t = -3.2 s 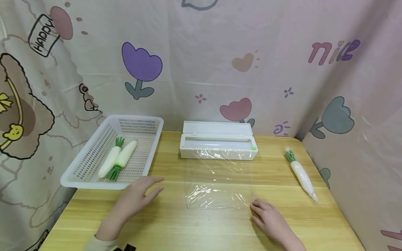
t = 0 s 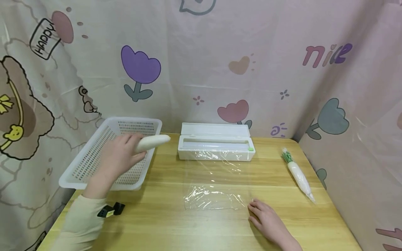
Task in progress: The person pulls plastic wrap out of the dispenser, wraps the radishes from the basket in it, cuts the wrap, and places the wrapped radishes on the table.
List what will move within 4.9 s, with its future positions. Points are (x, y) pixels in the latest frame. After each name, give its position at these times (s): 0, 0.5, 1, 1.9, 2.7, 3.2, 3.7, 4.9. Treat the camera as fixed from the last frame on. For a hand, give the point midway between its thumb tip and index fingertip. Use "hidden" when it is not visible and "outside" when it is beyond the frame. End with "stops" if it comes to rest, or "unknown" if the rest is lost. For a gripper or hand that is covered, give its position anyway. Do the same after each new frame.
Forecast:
white radish with green leaves: (147, 143) (188, 166) (217, 181) (220, 186) stops
sheet of clear plastic wrap: (217, 185) (217, 185) (217, 185) (217, 185) (217, 183) (217, 177) (216, 172) (224, 157)
left hand: (138, 145) (181, 169) (213, 183) (207, 190) (188, 208) (187, 197) (187, 183) (179, 173)

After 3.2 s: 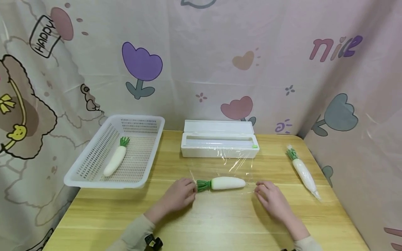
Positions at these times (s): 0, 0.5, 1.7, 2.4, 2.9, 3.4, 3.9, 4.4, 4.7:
sheet of clear plastic wrap: (222, 177) (221, 172) (231, 161) stops
left hand: (191, 196) (190, 181) (183, 171) (212, 149) (224, 147) (236, 143) (245, 144) (243, 145) (248, 147)
right hand: (253, 195) (247, 179) (256, 177) (258, 148) (252, 146) (248, 144) stops

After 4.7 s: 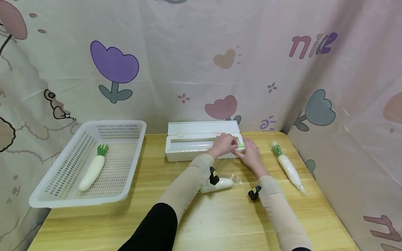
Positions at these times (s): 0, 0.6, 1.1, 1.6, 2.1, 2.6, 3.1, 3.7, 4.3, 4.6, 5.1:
small green slide cutter: (241, 146) (241, 146) (241, 146) (240, 146) (236, 146) (232, 145) (231, 145) (227, 145) (219, 145) (218, 149) (205, 149)
left hand: (234, 147) (234, 146) (238, 147) (235, 147) (230, 148) (228, 148) (228, 147) (225, 147) (214, 148) (214, 151) (200, 150)

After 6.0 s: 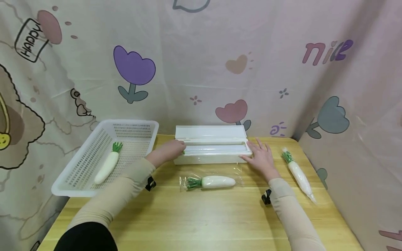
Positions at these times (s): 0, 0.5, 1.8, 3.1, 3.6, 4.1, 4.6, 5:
small green slide cutter: (183, 152) (178, 152) (174, 150) stops
left hand: (177, 155) (170, 154) (199, 184) (174, 162) (174, 164) (174, 157) (174, 160) (172, 155)
right hand: (240, 149) (241, 149) (232, 169) (235, 162) (240, 169) (241, 176) (241, 180) (243, 174)

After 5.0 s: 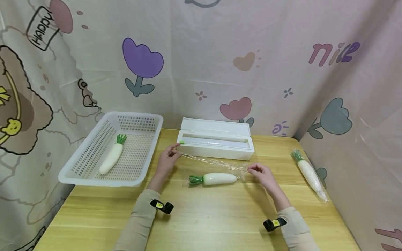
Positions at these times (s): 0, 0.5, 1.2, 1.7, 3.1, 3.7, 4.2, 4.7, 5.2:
sheet of clear plastic wrap: (214, 172) (215, 174) (216, 179) (215, 179) (217, 180) (217, 180) (217, 175) stops
left hand: (176, 149) (177, 160) (174, 191) (169, 188) (204, 181) (200, 179) (199, 182) (195, 172) (195, 161)
right hand: (246, 171) (248, 173) (249, 187) (250, 185) (226, 183) (227, 184) (227, 177) (230, 183) (227, 194)

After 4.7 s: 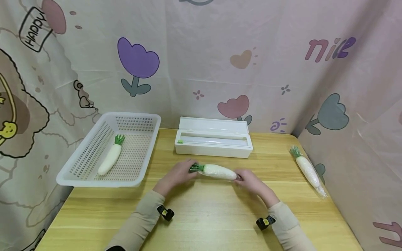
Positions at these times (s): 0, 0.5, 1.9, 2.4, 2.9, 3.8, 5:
white radish with green leaves: (215, 172) (213, 171) (221, 174) (221, 172) (219, 174) (241, 179) (293, 171)
sheet of clear plastic wrap: (217, 172) (215, 172) (223, 174) (222, 172) (221, 174) (242, 179) (294, 172)
left hand: (194, 171) (194, 160) (196, 182) (192, 171) (194, 168) (216, 168) (183, 165)
right hand: (230, 181) (227, 192) (241, 174) (241, 177) (238, 178) (252, 186) (308, 185)

